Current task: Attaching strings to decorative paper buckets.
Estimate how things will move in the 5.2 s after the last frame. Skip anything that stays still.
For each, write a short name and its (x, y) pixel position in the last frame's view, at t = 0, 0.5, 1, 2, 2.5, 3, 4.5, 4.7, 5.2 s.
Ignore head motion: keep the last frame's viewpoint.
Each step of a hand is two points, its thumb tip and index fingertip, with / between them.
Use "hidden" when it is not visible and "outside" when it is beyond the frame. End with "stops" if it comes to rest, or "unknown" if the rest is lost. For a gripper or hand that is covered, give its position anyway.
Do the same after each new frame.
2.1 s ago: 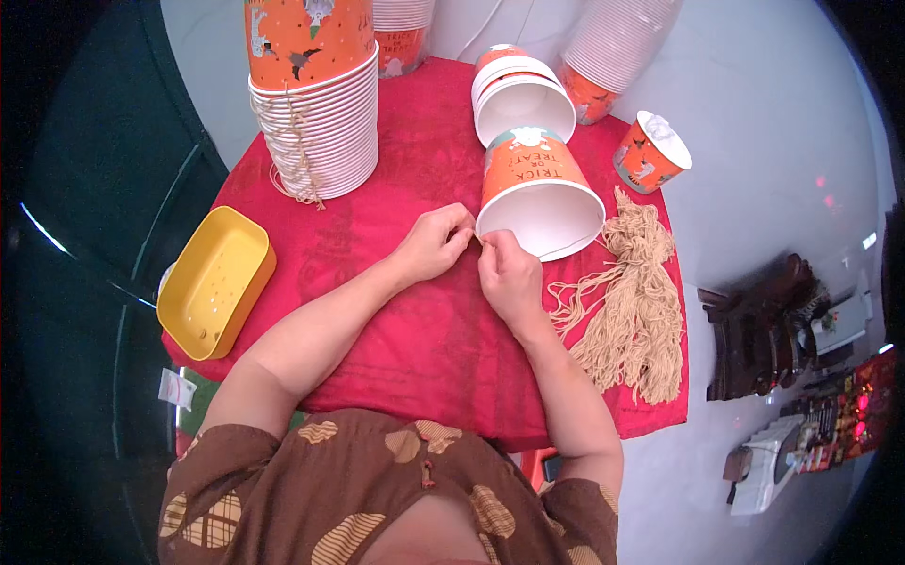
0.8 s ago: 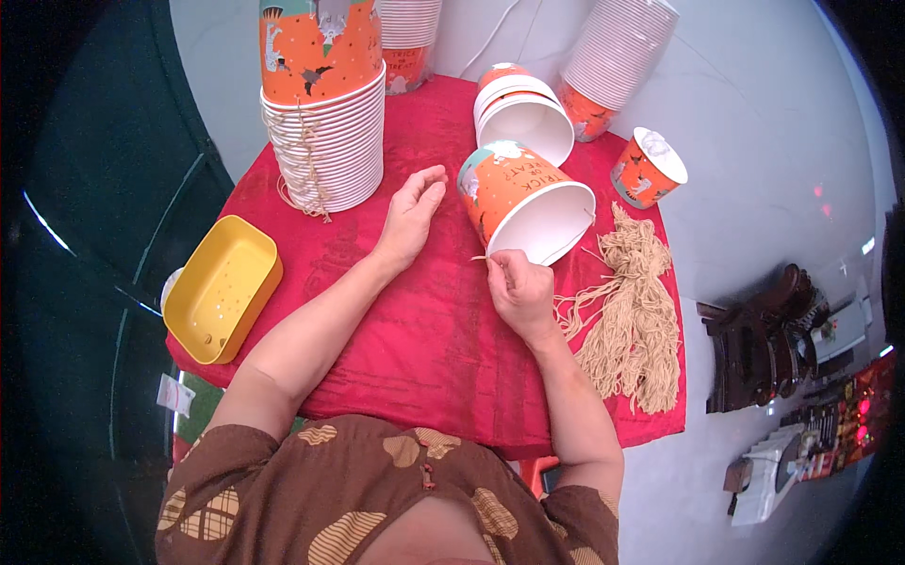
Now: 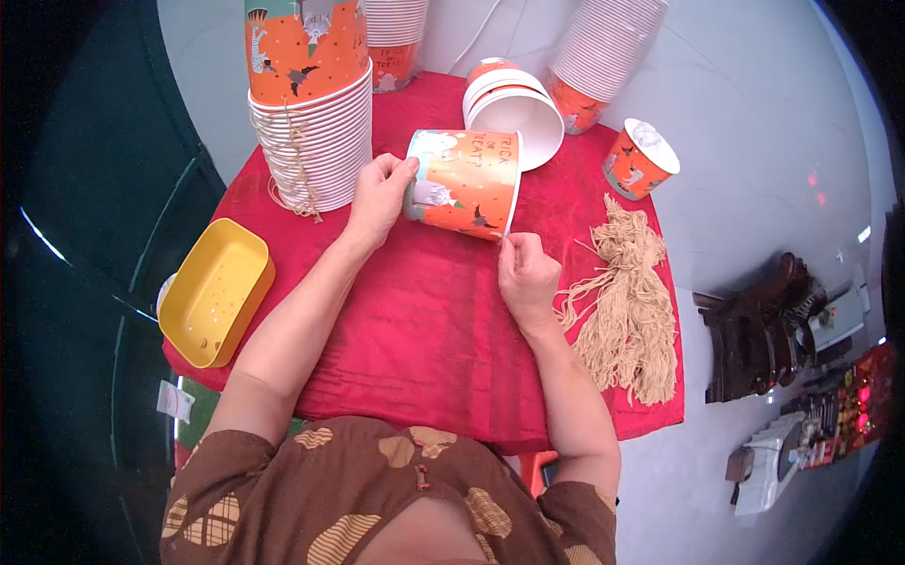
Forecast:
orange Halloween paper bucket: (464, 182) (473, 205) (502, 189) (483, 192) (483, 191) (526, 189) (520, 201) (512, 193) (505, 173)
piece of tan twine: (501, 237) (486, 281) (562, 235) (498, 282) (502, 278) (579, 246) (562, 262) (562, 245) (476, 256)
left hand: (414, 157)/(410, 179) (410, 161)/(414, 171) (427, 163)/(429, 169) (435, 169)/(421, 169) (435, 170)/(426, 163) (464, 211)/(456, 198) (467, 206)/(457, 227) (468, 200)/(463, 228) (464, 184)/(479, 179)
right hand: (505, 240)/(511, 244) (529, 239)/(515, 232) (479, 262)/(482, 260) (530, 234)/(520, 236) (536, 233)/(525, 248) (501, 245)/(515, 254) (469, 258)/(484, 259) (484, 250)/(496, 262) (470, 261)/(479, 250)

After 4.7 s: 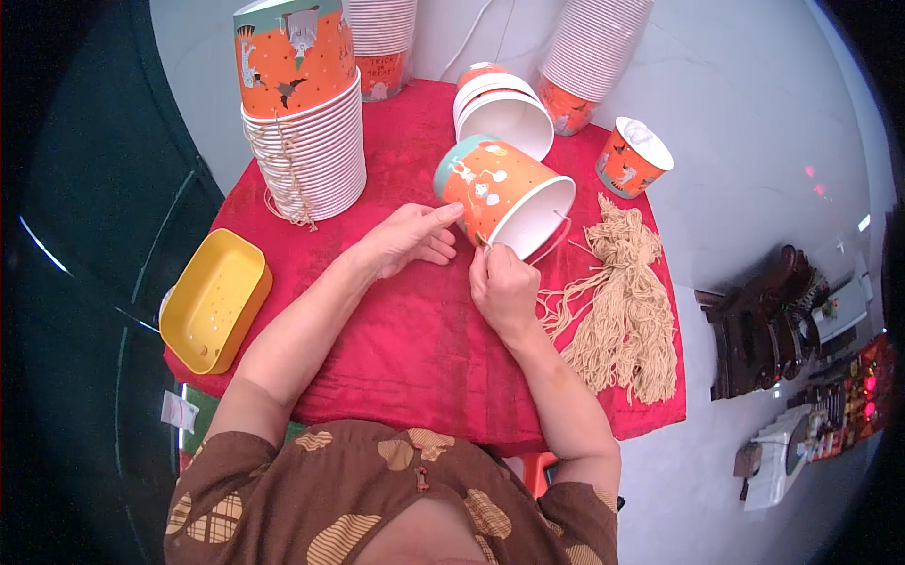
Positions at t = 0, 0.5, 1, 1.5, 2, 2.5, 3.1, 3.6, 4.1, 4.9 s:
orange Halloween paper bucket: (502, 195) (492, 175) (330, 149) (145, 65) (262, 6) (283, 3) (303, 27) (304, 36) (306, 40) (305, 44)
piece of tan twine: (554, 244) (466, 258) (310, 196) (148, 140) (245, 72) (256, 69) (290, 112) (286, 122) stops
left hand: (458, 204)/(456, 232) (451, 187)/(468, 182) (248, 215)/(261, 144) (120, 74)/(121, 75) outside outside (307, 32)/(263, 16) (305, 45)/(250, 25) (307, 52)/(247, 30) outside
right hand: (477, 253)/(488, 264) (462, 264)/(470, 252) (475, 276)/(474, 255) (467, 267)/(464, 261) (470, 268)/(468, 266) stops

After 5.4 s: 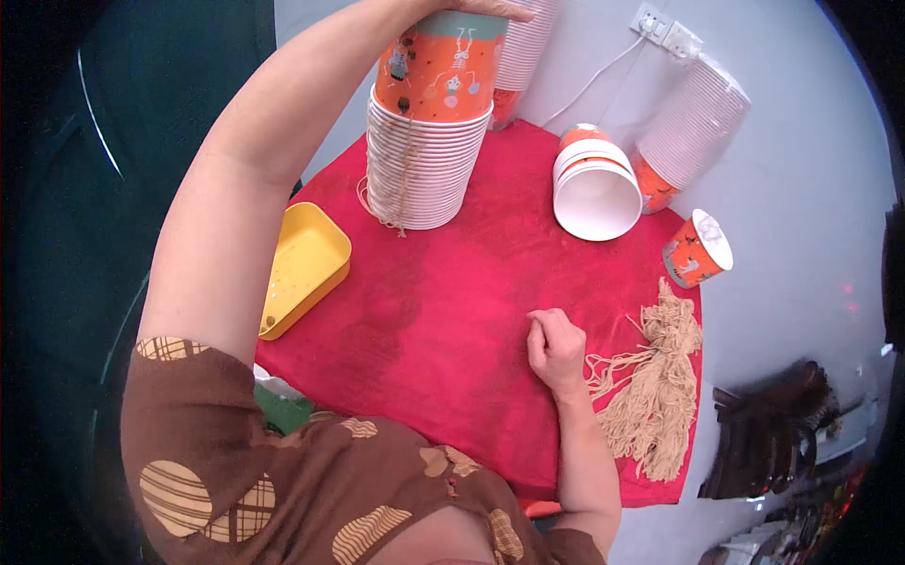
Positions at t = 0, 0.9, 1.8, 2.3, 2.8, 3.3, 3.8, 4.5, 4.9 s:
orange Halloween paper bucket: (597, 198) (597, 198) (590, 195) (588, 191) (542, 218) (483, 243) (507, 259) stops
left hand: (538, 19)/(487, 17) (609, 141)/(617, 127) (572, 159)/(577, 149) (551, 161)/(542, 158) (495, 169)/(495, 179) (440, 188)/(431, 197) (435, 232)/(436, 224) (441, 251)/(445, 245) (489, 311)/(494, 316)
right hand: (539, 322)/(536, 316) (523, 323)/(527, 320) (527, 321)/(531, 323) (524, 321)/(529, 322) (520, 322)/(521, 317) (607, 294)/(602, 287) (612, 359)/(608, 352) (600, 353)/(605, 352) (600, 356)/(606, 353)

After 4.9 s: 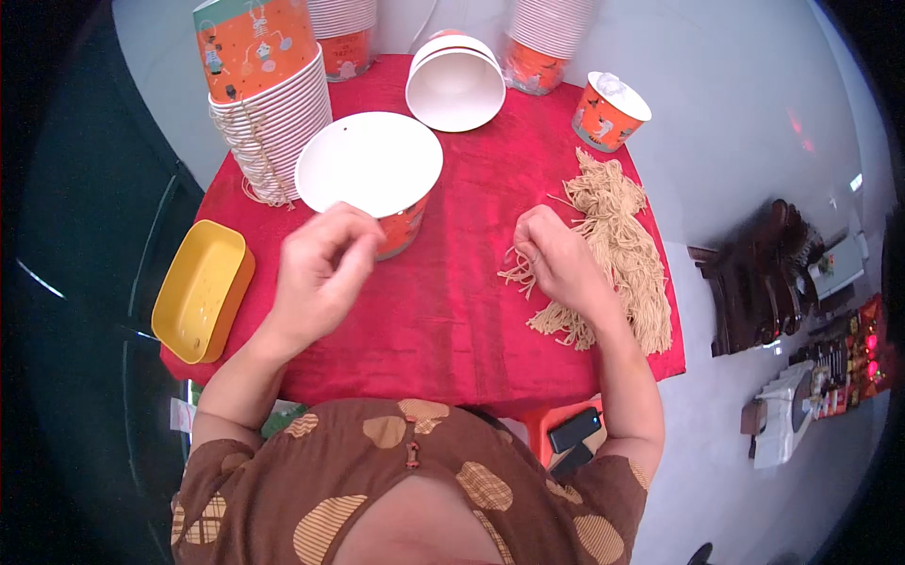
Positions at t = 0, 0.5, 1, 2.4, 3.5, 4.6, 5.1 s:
orange Halloween paper bucket: (371, 178) (371, 178) (371, 178) (371, 178) (371, 178) (365, 168) (387, 137)
piece of tan twine: (518, 260) (473, 263) (465, 267) (396, 311) (419, 227) (419, 221) (453, 271)
left hand: (367, 240)/(374, 243) (460, 281)/(467, 278) (427, 273)/(434, 283) (387, 293)/(376, 334) (372, 167)/(373, 177) (401, 223)/(396, 225) (417, 201)/(414, 206)
right hand: (524, 245)/(527, 240) (491, 261)/(493, 257) (502, 265)/(505, 259) (405, 317)/(415, 323) (425, 237)/(431, 254) (425, 204)/(422, 244) (427, 201)/(426, 214)

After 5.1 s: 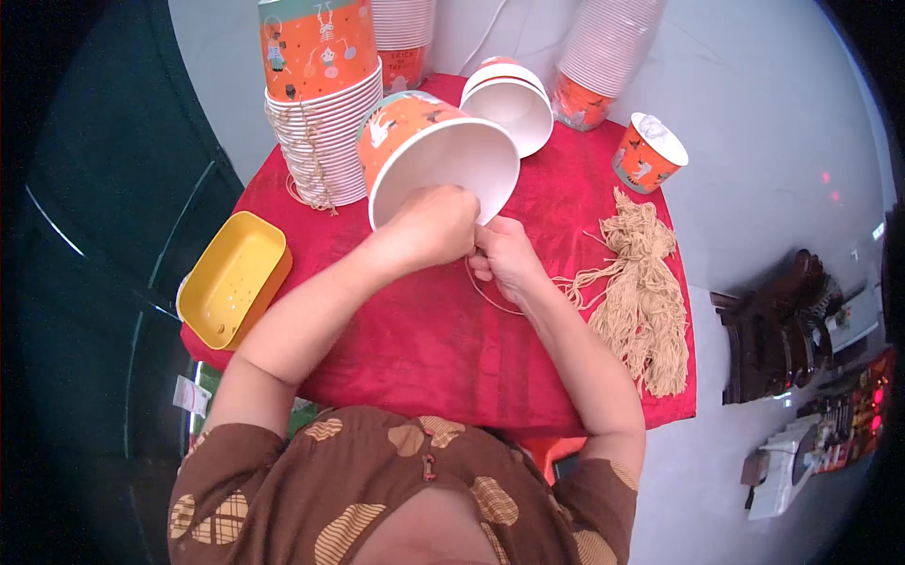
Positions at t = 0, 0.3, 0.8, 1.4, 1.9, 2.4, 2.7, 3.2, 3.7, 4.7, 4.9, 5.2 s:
orange Halloween paper bucket: (437, 158) (416, 197) (426, 191) (439, 184) (439, 184) (439, 186) (430, 185) (427, 184) (431, 185) (446, 179) (451, 178) (454, 178)
piece of tan twine: (485, 295) (490, 303) (487, 301) (500, 302) (476, 252) (411, 347) (429, 334) (429, 337) (429, 337) (447, 328) stops
left hand: (458, 223)/(454, 227) (442, 248)/(434, 251) (451, 250)/(442, 254) (470, 236)/(469, 245) (471, 253)/(469, 246) (467, 248)/(466, 244) (468, 235)/(467, 238) stops
right hand: (467, 224)/(466, 237) (454, 243)/(455, 258) (465, 244)/(482, 258) (480, 239)/(481, 260) (474, 257)/(478, 273) (429, 295)/(452, 297) (490, 244)/(483, 244) (475, 258)/(468, 270) (480, 269)/(480, 283) (491, 252)/(490, 244) stops

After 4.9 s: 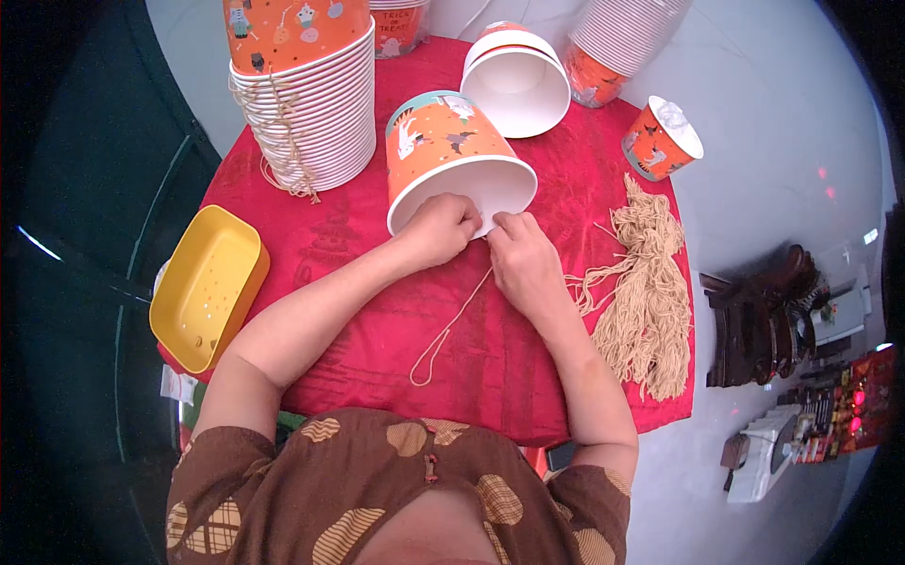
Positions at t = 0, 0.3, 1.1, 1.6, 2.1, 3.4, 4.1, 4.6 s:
piece of tan twine: (447, 329) (446, 328) (445, 328) (424, 329) stops
left hand: (472, 224)/(471, 226) (474, 222)/(475, 226) (474, 243)/(473, 237) (473, 238)/(472, 236) stops
right hand: (497, 245)/(495, 236) (495, 247)/(493, 236) (492, 243)/(487, 237) (449, 296)/(451, 293) (498, 231)/(494, 214) (482, 237)/(488, 234) (493, 223)/(491, 216) (492, 225)/(490, 216)

